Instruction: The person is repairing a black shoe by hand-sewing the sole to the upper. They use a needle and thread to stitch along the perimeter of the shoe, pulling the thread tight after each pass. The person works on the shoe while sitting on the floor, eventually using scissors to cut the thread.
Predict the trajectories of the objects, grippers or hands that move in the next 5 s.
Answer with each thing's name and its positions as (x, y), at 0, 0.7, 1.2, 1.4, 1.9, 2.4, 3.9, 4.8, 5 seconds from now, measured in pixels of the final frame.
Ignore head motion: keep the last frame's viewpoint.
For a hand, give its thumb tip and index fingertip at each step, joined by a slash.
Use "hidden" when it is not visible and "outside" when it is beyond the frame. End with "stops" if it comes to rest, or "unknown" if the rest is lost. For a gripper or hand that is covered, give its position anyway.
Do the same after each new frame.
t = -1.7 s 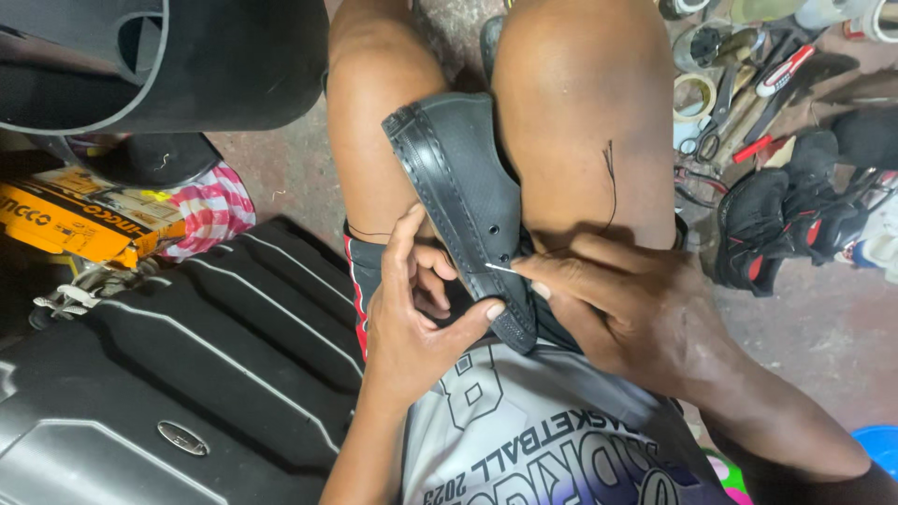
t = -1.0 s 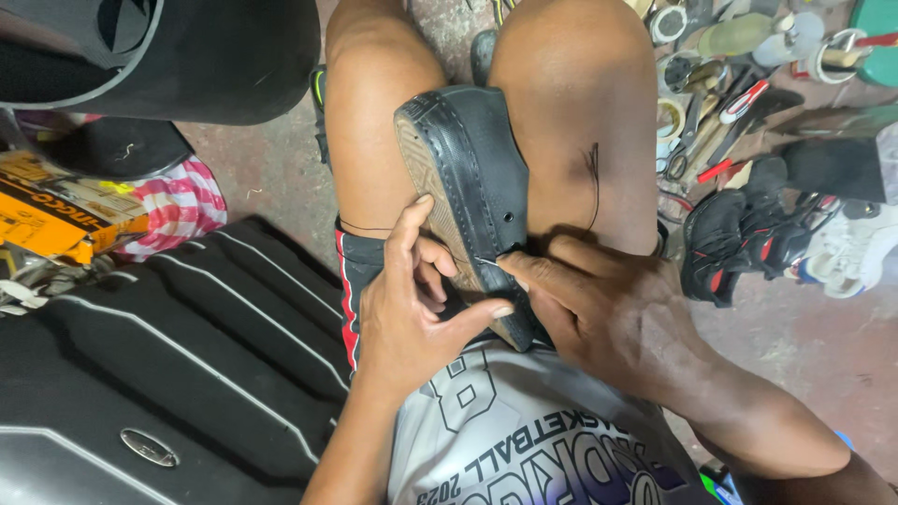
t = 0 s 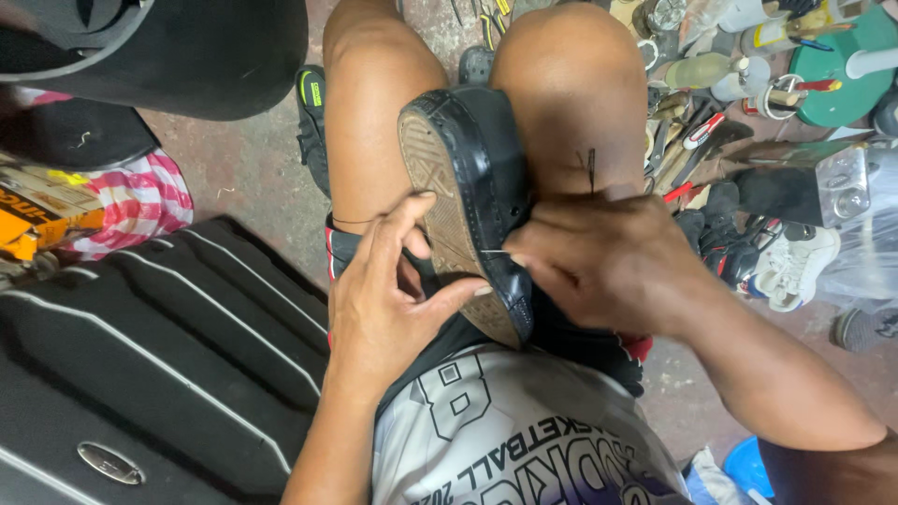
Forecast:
black shoe with tan sole: (467, 208) (461, 200) (464, 193) (464, 190) (459, 195) (463, 194) (461, 196) (455, 194) (454, 191)
left hand: (487, 292)/(424, 194) (507, 284)/(414, 171) (495, 286)/(415, 168) (492, 286)/(412, 168) (492, 287)/(411, 172) (502, 292)/(415, 177) (487, 283)/(417, 175) (481, 282)/(412, 174) (483, 282)/(409, 171)
right hand: (521, 256)/(526, 250) (523, 258)/(518, 240) (540, 276)/(508, 248) (538, 281)/(506, 252) (541, 284)/(508, 249) (548, 271)/(516, 244) (529, 265)/(524, 256) (475, 252)/(516, 248) (489, 248)/(520, 248)

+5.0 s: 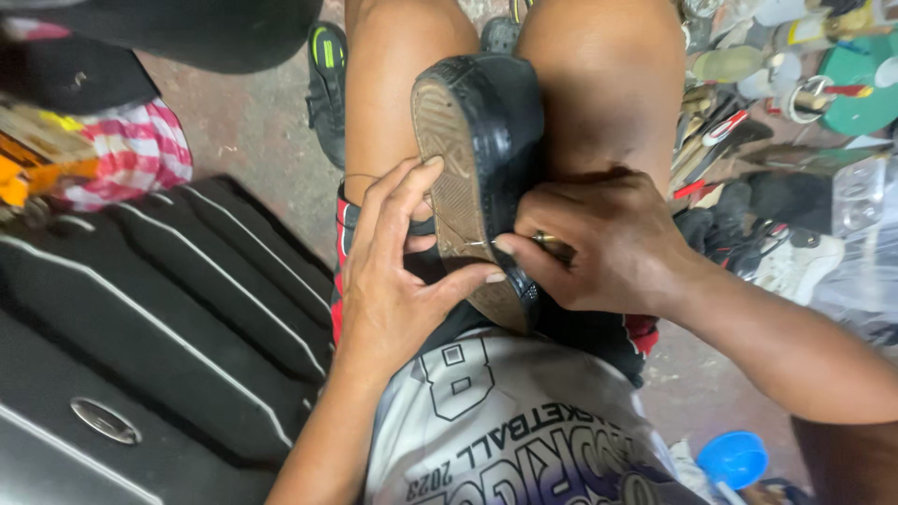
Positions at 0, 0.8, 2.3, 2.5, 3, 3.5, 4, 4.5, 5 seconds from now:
black shoe with tan sole: (478, 182) (496, 191) (496, 191) (496, 191) (499, 184) (512, 190) (499, 183) stops
stitching awl needle: (533, 243) (541, 239) (544, 251) (552, 251) (605, 240) (635, 265) (582, 267) (618, 292) (585, 265)
black sewing thread: (456, 250) (458, 261) (494, 253) (502, 254) (540, 242) (568, 243) (582, 194) (568, 255) (541, 259)
left hand: (499, 277)/(435, 158) (446, 273)/(431, 267) (481, 254)/(461, 246) (487, 255)/(468, 245) (532, 280)/(474, 226) (534, 304)/(502, 234) (486, 246)/(484, 230) (497, 272)/(511, 184) (486, 302)/(524, 196)
right hand: (508, 244)/(541, 245) (541, 253)/(545, 234) (523, 261)/(572, 260) (531, 260)/(589, 258) (569, 249)/(624, 241) (588, 265)/(668, 271) (544, 313)/(578, 238) (590, 300)/(590, 286) (553, 278)/(574, 266)

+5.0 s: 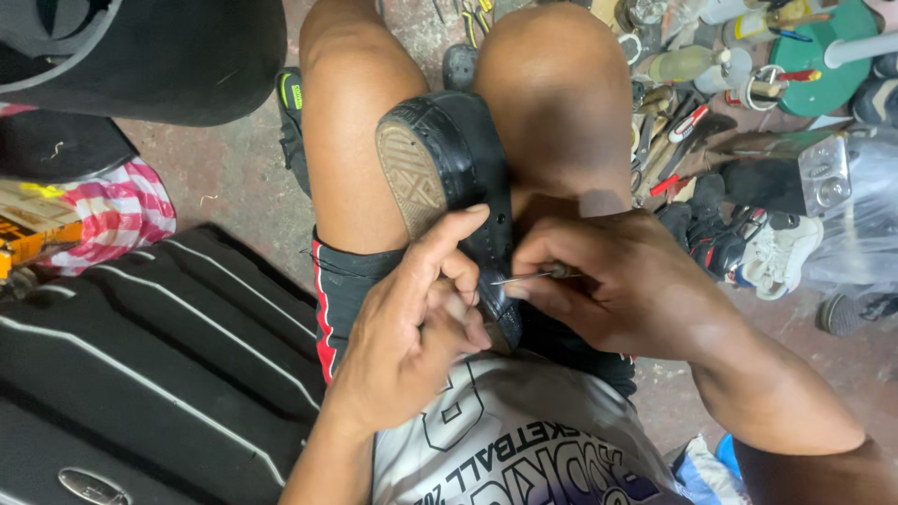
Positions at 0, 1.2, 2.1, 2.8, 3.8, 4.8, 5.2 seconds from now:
stitching awl needle: (544, 274) (593, 243) (519, 268) (504, 263) (527, 254) (548, 255) (671, 184)
black sewing thread: (498, 274) (570, 162) (445, 279) (368, 254) (480, 261) (486, 259) (414, 215)
left hand: (452, 322)/(473, 213) (497, 304)/(436, 179) (404, 301)/(403, 303) (310, 250)/(291, 263) (410, 243)/(387, 294) (452, 275)/(366, 295) (316, 228)/(273, 218)
right hand: (516, 290)/(534, 275) (620, 236)/(602, 207) (471, 293)/(490, 230) (463, 286)/(482, 233) (547, 267)/(549, 260) (506, 263)/(524, 276) (686, 205)/(623, 210)

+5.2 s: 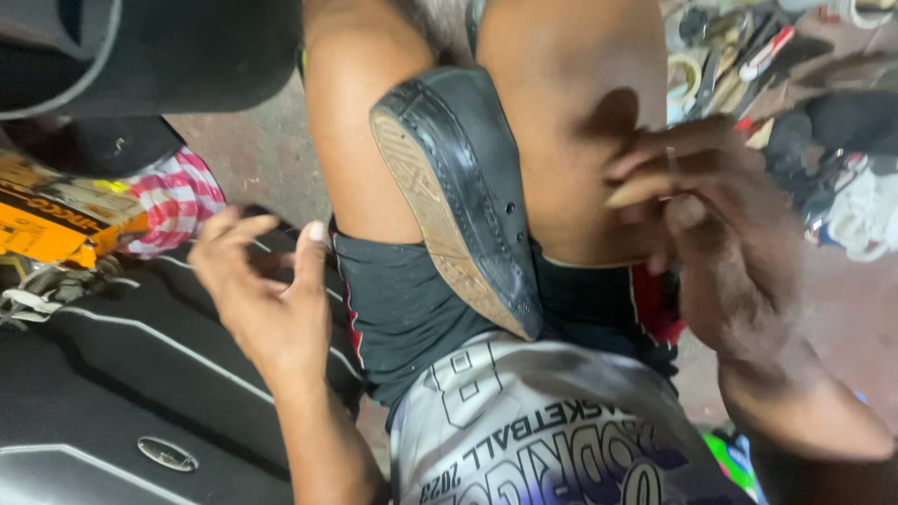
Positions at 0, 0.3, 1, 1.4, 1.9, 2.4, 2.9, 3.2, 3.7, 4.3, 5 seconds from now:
black shoe with tan sole: (459, 196) (468, 195) (488, 189) (467, 200) (465, 205) (471, 207) (468, 211) stops
stitching awl needle: (673, 171) (552, 246) (535, 254) (520, 252) (530, 247) (529, 248) (550, 248) (541, 248) (526, 251) (523, 251) (564, 252)
black sewing thread: (425, 204) (367, 171) (367, 171) (367, 171) (367, 171) (367, 171) (471, 266) (467, 261) (481, 252) (485, 252) (478, 274)
left hand: (320, 225)/(277, 218) (511, 296)/(420, 222) (507, 289)/(440, 207) (496, 285)/(424, 209) (498, 283)/(426, 207) (461, 262)/(420, 229) (469, 296)/(437, 238) (400, 291)/(404, 291) (451, 263)/(459, 248) (472, 260)/(453, 240) (508, 284)/(459, 247)
right hand: (689, 194)/(623, 201) (594, 257)/(565, 229) (556, 283)/(537, 242) (545, 290)/(520, 251) (515, 251)/(540, 245) (511, 253)/(535, 243) (553, 262)/(550, 239) (550, 256)/(547, 243) (538, 260)/(534, 245) (541, 265)/(544, 260) (516, 262)/(584, 241)

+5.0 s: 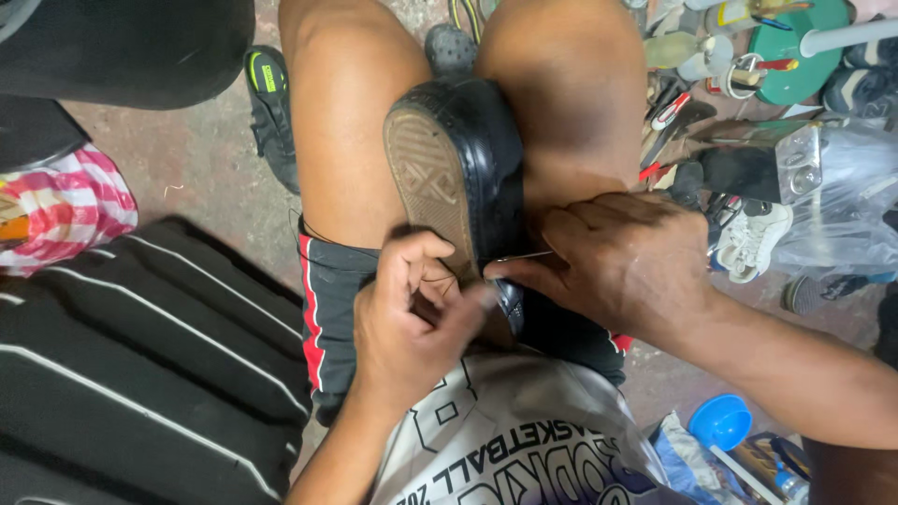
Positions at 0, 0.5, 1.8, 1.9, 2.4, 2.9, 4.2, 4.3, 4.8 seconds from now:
stitching awl needle: (547, 254) (632, 253) (619, 254) (592, 255) (579, 276) (617, 288) (584, 261) (577, 267) (527, 266)
black sewing thread: (449, 278) (547, 242) (511, 250) (504, 249) (499, 256) (543, 264) (472, 255) (472, 255) (461, 253)
left hand: (491, 285)/(443, 245) (497, 284)/(437, 223) (513, 263)/(516, 245) (509, 261)/(512, 243) (465, 247)/(462, 230) (496, 283)/(514, 205) (441, 269)/(424, 199) (431, 289)/(412, 234) (447, 272)/(431, 256)
right hand: (499, 263)/(566, 244) (578, 248)/(637, 239) (552, 261)/(552, 230) (539, 253)/(541, 241) (537, 286)/(549, 225) (574, 296)/(586, 285) (587, 287)/(577, 211) (545, 301)/(546, 216) (473, 281)/(492, 222)

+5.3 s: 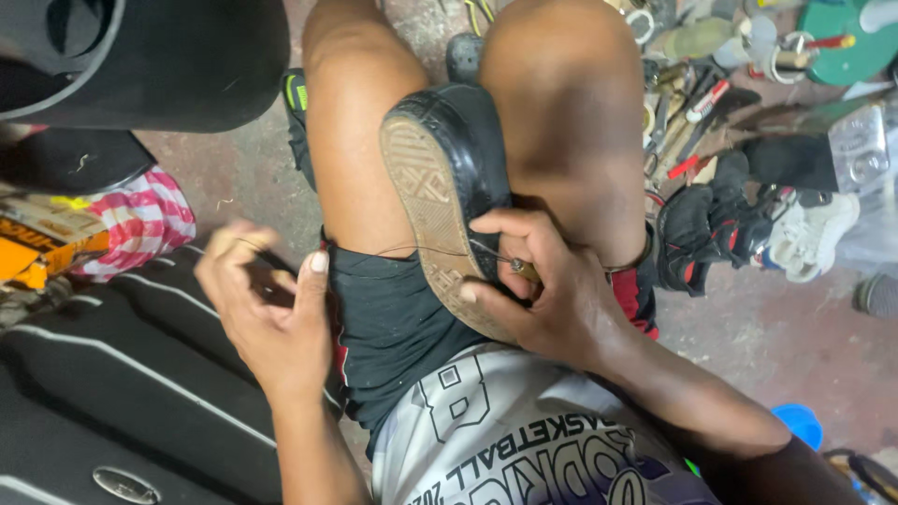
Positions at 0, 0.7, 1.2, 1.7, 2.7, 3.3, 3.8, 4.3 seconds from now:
black shoe with tan sole: (450, 206) (462, 205) (462, 205) (462, 205) (466, 205) (469, 204) stops
stitching awl needle: (514, 264) (513, 260) (557, 277) (574, 251) (584, 269) (524, 268) (522, 263) (511, 264)
black sewing thread: (400, 250) (478, 258) (486, 268) (477, 258) hidden (453, 256) (462, 267) (453, 265)
left hand: (314, 263)/(277, 252) (449, 256)/(416, 300) (432, 270)/(415, 270) (470, 265)/(416, 272) (503, 296)/(436, 254) (504, 295)/(440, 248) (505, 298)/(436, 256) (464, 283)/(419, 264)
right hand: (467, 290)/(485, 219) (508, 263)/(509, 252) (555, 286)/(561, 269) (541, 259)/(542, 285) (594, 259)/(563, 233) (547, 292)/(522, 254) (537, 261)/(524, 256) (511, 273)/(529, 259)

